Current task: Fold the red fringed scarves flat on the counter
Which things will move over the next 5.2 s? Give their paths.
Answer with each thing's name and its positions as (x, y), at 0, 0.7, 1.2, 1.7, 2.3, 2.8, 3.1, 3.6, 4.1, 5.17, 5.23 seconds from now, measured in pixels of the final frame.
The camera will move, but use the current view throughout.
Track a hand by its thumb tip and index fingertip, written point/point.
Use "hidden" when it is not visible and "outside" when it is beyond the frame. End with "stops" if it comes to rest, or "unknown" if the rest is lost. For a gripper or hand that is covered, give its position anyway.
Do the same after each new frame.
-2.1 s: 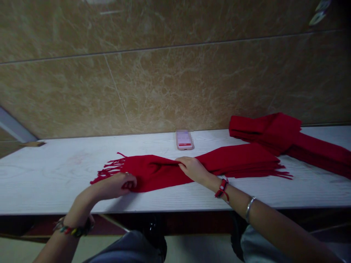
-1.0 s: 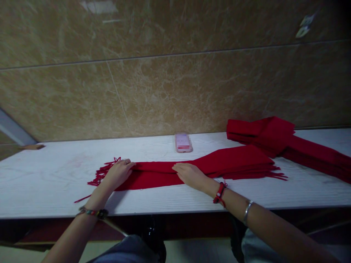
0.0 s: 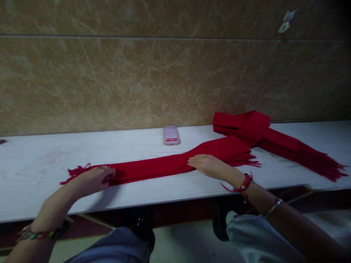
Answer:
red fringed scarf: (165, 166) (165, 164) (172, 161) (174, 161) (175, 158) (173, 160) (168, 161) (157, 164) (170, 162) stops
left hand: (105, 179)/(109, 180) (132, 179)/(137, 165) (151, 174)/(158, 163) (156, 170)/(163, 167) (172, 168)/(172, 162) (166, 165)/(168, 165) (149, 170)/(153, 168) (130, 174)/(137, 170) (115, 175)/(125, 171) (83, 177)/(95, 172) (90, 177)/(101, 175)
right hand: (196, 165)/(187, 165) (202, 163)/(193, 157) (214, 160)/(206, 150) (199, 166)/(191, 162) (191, 159)/(189, 157) (182, 163)/(178, 161) (185, 158)/(182, 158) (165, 167)/(162, 167) (148, 175)/(146, 176) (114, 189)/(107, 181) (114, 188)/(107, 182)

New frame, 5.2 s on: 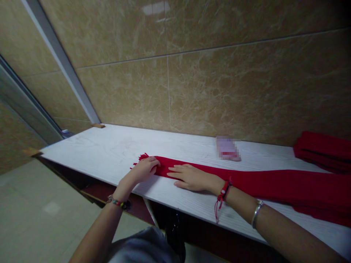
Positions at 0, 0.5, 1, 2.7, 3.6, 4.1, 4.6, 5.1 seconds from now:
red fringed scarf: (236, 181) (233, 181) (235, 181) (242, 180) (231, 174) (230, 172) (224, 171) (221, 168)
left hand: (154, 166)/(160, 167) (153, 158)/(157, 159) (153, 158)/(155, 153) (161, 165)/(162, 159) (222, 172)/(220, 169) (221, 172)/(219, 170) (212, 169)/(210, 168) (212, 167)/(209, 167)
right hand: (174, 184)/(167, 176) (175, 186)/(165, 176) (175, 186)/(167, 175) (183, 188)/(176, 172) (239, 194)/(233, 192) (233, 194)/(229, 194) (227, 189)/(227, 190) (218, 181)/(214, 180)

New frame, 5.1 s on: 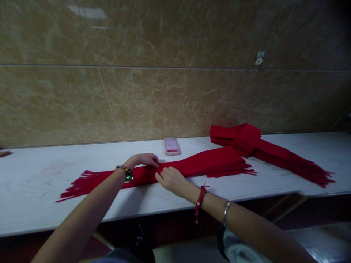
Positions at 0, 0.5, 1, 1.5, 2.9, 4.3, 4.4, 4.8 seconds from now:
red fringed scarf: (165, 167) (166, 156) (216, 152) (212, 159) (215, 158) (202, 161) (204, 159) (212, 157)
left hand: (158, 168)/(157, 168) (168, 146)/(167, 148) (227, 133)/(226, 136) (216, 147)/(211, 148) (202, 165)/(209, 158) (188, 160)/(185, 153) (187, 160)/(185, 154) (191, 158)/(190, 156)
right hand: (161, 178)/(159, 178) (177, 159)/(173, 156) (241, 144)/(232, 139) (240, 155)/(233, 153) (245, 161)/(232, 155) (211, 162)/(204, 151) (203, 172)/(195, 161) (196, 168)/(195, 168)

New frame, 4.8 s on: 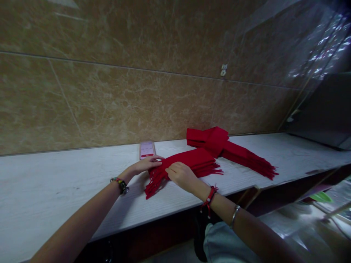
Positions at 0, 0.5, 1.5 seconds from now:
left hand: (163, 164)/(164, 162) (158, 165)/(153, 170) unknown
right hand: (168, 174)/(168, 174) (161, 176)/(161, 177) (185, 146)/(183, 145)

